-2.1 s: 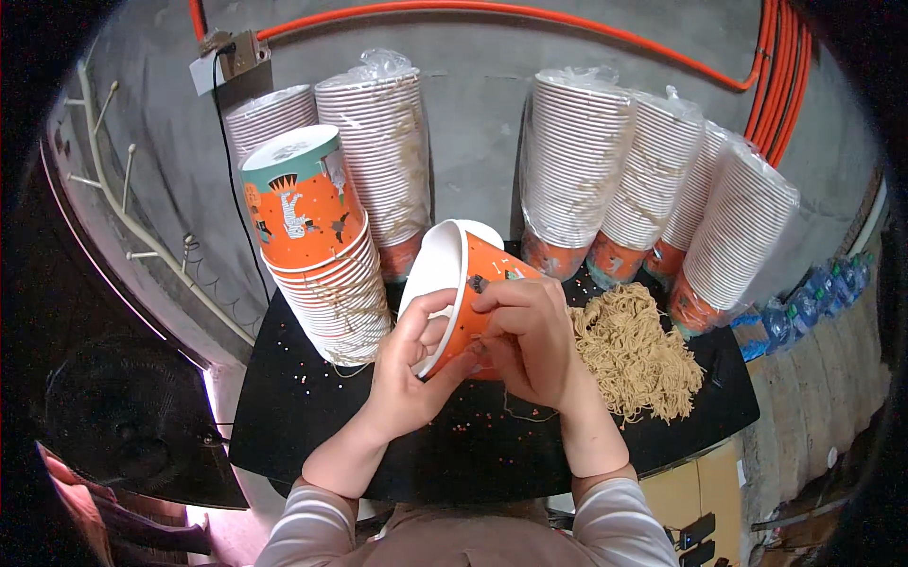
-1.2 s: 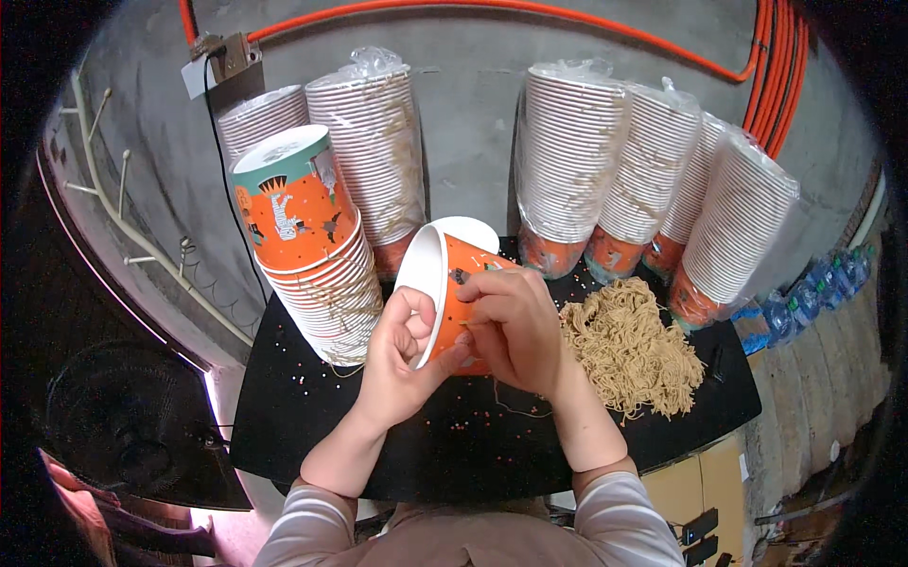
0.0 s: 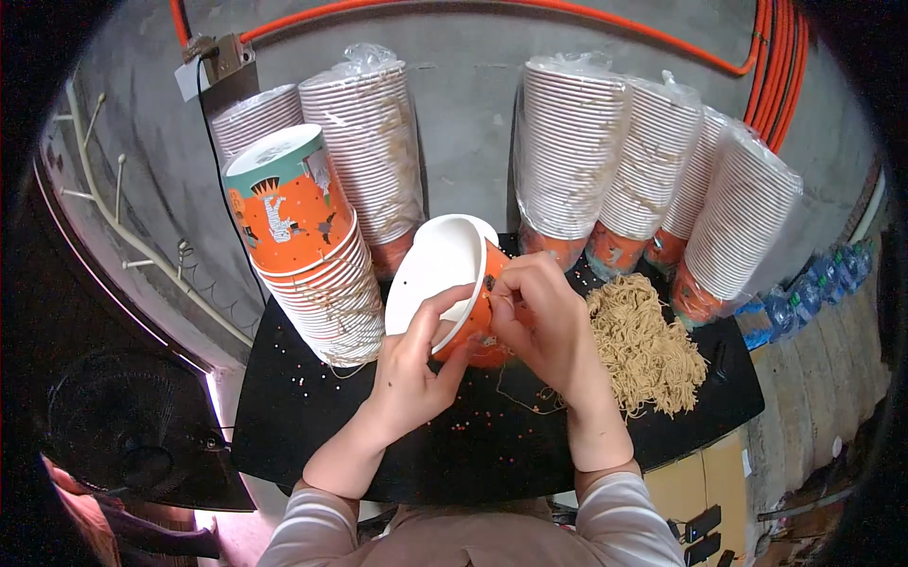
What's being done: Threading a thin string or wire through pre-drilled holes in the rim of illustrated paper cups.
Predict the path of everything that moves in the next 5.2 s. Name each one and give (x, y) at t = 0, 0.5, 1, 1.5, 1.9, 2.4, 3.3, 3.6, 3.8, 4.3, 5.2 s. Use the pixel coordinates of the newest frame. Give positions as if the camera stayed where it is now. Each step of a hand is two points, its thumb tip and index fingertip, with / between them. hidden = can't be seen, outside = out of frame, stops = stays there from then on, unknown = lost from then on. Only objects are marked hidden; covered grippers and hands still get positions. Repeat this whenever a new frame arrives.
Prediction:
orange illustrated paper cup: (463, 291) (475, 339) (468, 347) (447, 357) (457, 361) (450, 357) (461, 390) (464, 394) (465, 388) (458, 382) (468, 387)
thin tan string: (504, 394) (525, 413) (495, 410) (488, 414) (511, 413) (508, 413) (505, 353) (472, 321) (467, 310) (459, 314) (443, 335)
left hand: (464, 343)/(463, 293) (450, 313)/(464, 285) (443, 322)/(459, 311) (432, 324)/(443, 314) (443, 317)/(459, 300) (434, 310)/(447, 295) (435, 316)/(435, 319) (439, 309)/(448, 312) (458, 335)/(465, 324) (467, 367)/(466, 320) (435, 317)/(423, 305)
right hand: (499, 304)/(506, 289) (496, 301)/(496, 289) (475, 330)/(475, 315) (455, 333)/(463, 314) (467, 308)/(469, 294) (458, 335)/(449, 293) (481, 318)/(476, 297) (480, 303)/(469, 295) (475, 304)/(462, 296) (470, 322)/(458, 309) (452, 339)/(451, 326)

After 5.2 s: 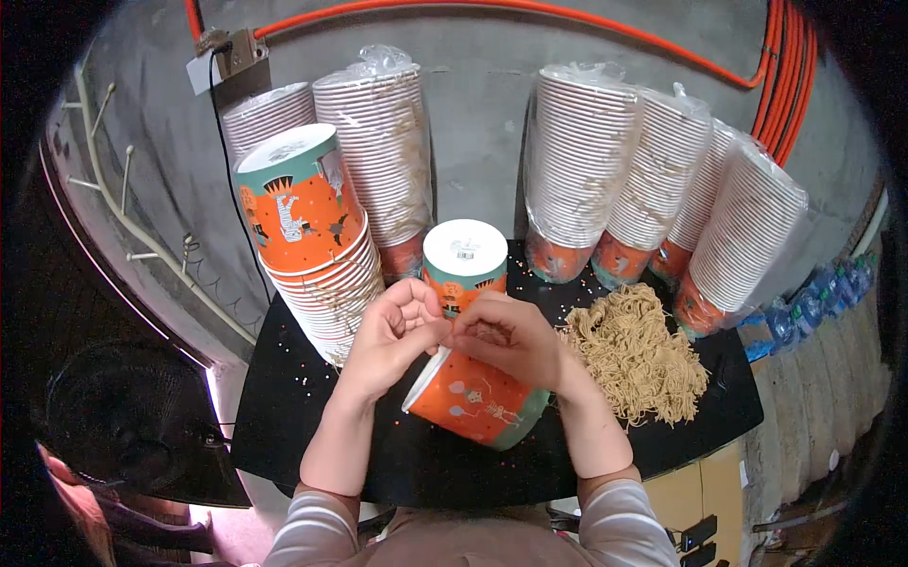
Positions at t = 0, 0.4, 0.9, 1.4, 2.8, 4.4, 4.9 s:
orange illustrated paper cup: (475, 393) (451, 365) (477, 409) (459, 425) (472, 427) (463, 421) (448, 388)
thin tan string: (453, 340) (463, 339) (484, 331) (513, 354) (479, 345) (453, 348) (453, 327)
left hand: (445, 323)/(433, 310) (469, 355)/(454, 282) (481, 349)/(479, 335) (469, 349)/(474, 340) (477, 365)/(475, 360) (448, 355)/(444, 346) (446, 325)/(444, 320)
right hand: (461, 345)/(460, 332) (467, 338)/(466, 331) (484, 311)/(481, 307) (501, 288)/(498, 292) (481, 331)/(484, 328) (462, 341)/(461, 333) (462, 320)/(464, 315)

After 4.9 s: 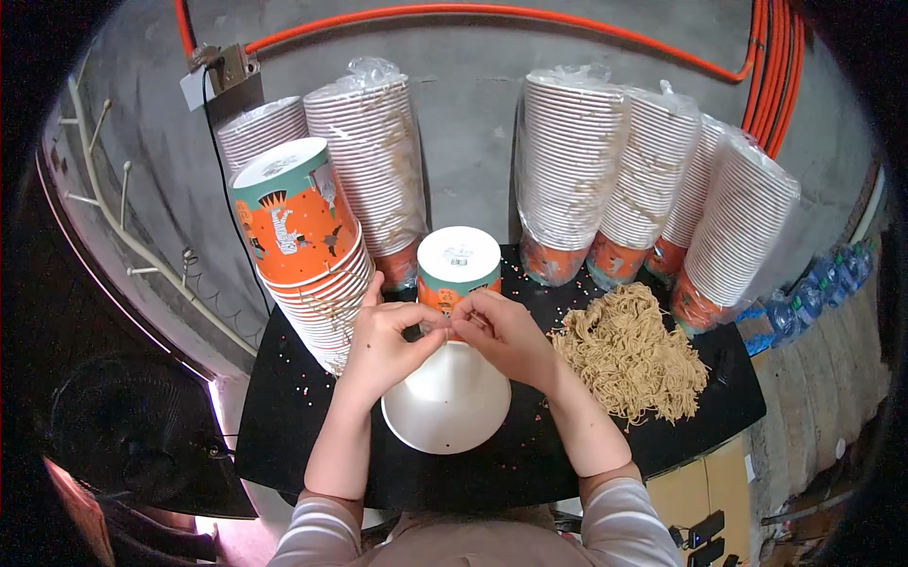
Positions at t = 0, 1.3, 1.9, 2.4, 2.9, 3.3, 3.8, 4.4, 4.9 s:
orange illustrated paper cup: (445, 393) (424, 394) (424, 395) (423, 395) (426, 397) (430, 395) (432, 395) (423, 388) (425, 391)
thin tan string: (448, 332) (425, 340) stops
left hand: (441, 330)/(439, 325) (422, 332)/(423, 337) (422, 338)/(428, 338) (420, 334)/(426, 338) (422, 335)/(427, 338) (414, 332)/(425, 336) (424, 338)/(430, 340) (427, 333)/(427, 331) (421, 347)/(423, 342)
right hand: (456, 325)/(459, 320) (439, 348)/(445, 335) (436, 343)/(442, 336) (435, 346)/(430, 336) (434, 347)/(439, 337) (433, 341)/(436, 329) (436, 340)/(441, 329) (437, 334)/(441, 323) (436, 341)/(431, 332)

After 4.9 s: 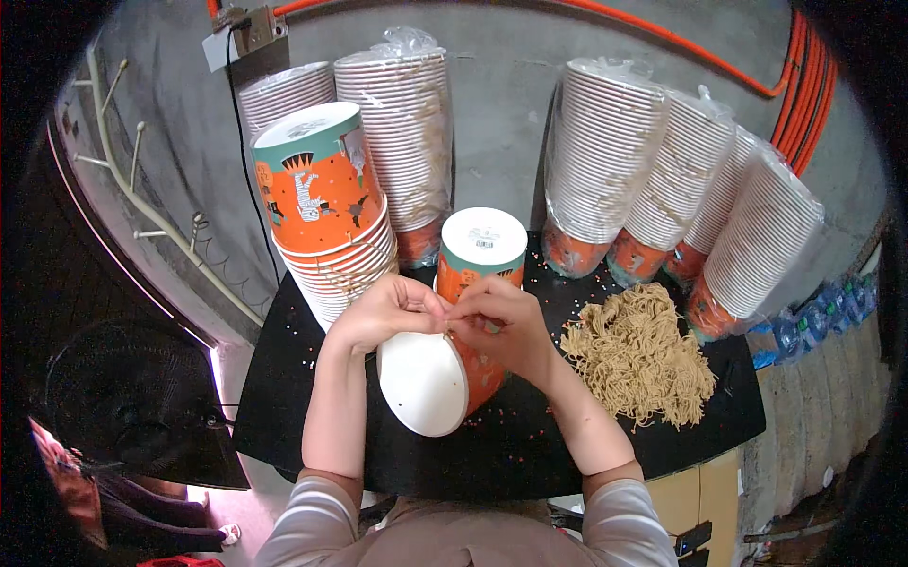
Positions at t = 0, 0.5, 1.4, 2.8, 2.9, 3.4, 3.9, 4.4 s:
thin tan string: (448, 325) (444, 323) (443, 317) (444, 319) (446, 319) (451, 313) (463, 306) (472, 305)
left hand: (441, 329)/(443, 324) (435, 317)/(440, 316) (437, 297)/(445, 304) (439, 318)/(442, 313) (441, 316)/(443, 310) (439, 316)/(444, 313) (450, 297)/(452, 299) (463, 291)/(461, 294)
right hand: (457, 324)/(453, 314) (453, 323)/(449, 311) (457, 316)/(453, 306) (456, 314)/(461, 307) (458, 311)/(461, 306) (472, 313)/(467, 300) (485, 313)/(485, 303) (499, 310)/(494, 295)

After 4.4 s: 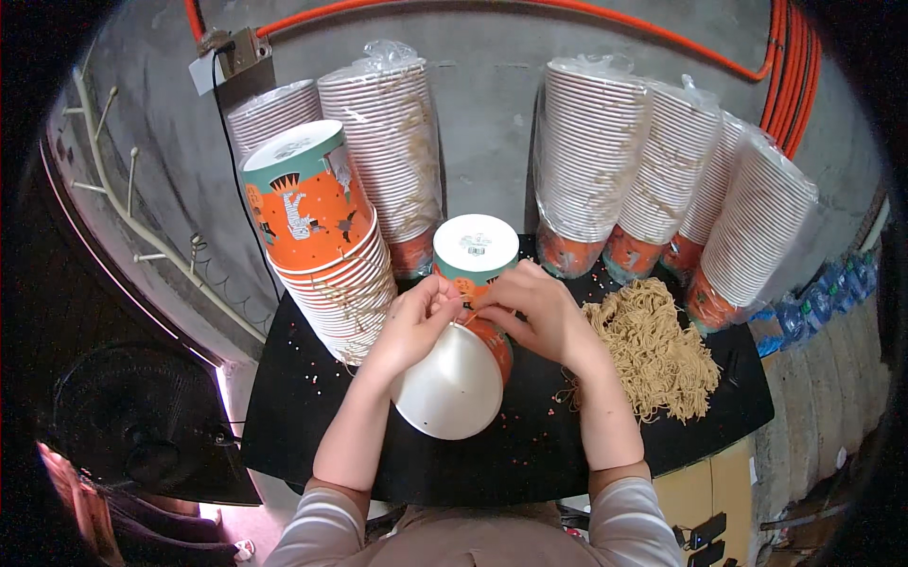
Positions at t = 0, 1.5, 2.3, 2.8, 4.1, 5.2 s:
orange illustrated paper cup: (453, 377) (507, 386) (506, 365) (504, 372) (484, 370) (479, 366)
thin tan string: (467, 312) (476, 321) (488, 310) (480, 302) (470, 322) (461, 325)
left hand: (457, 299)/(455, 302) (468, 313)/(478, 311) (479, 314)/(485, 308) (474, 304)/(469, 305) (459, 304)/(466, 306) (453, 311)/(461, 310)
right hand: (493, 315)/(486, 301) (486, 299)/(489, 298) (490, 308)/(489, 300) (493, 306)/(500, 298) (474, 316)/(483, 309) (470, 318)/(474, 310)

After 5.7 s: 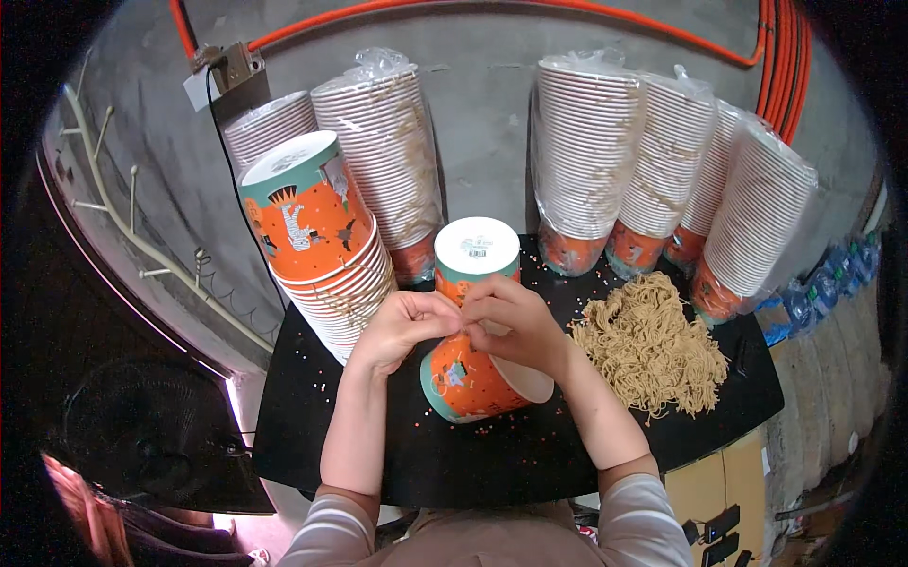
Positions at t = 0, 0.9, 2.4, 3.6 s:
left hand: (455, 324)/(460, 320) (458, 314)/(464, 324) (460, 319)/(460, 304) (456, 332)/(443, 309)

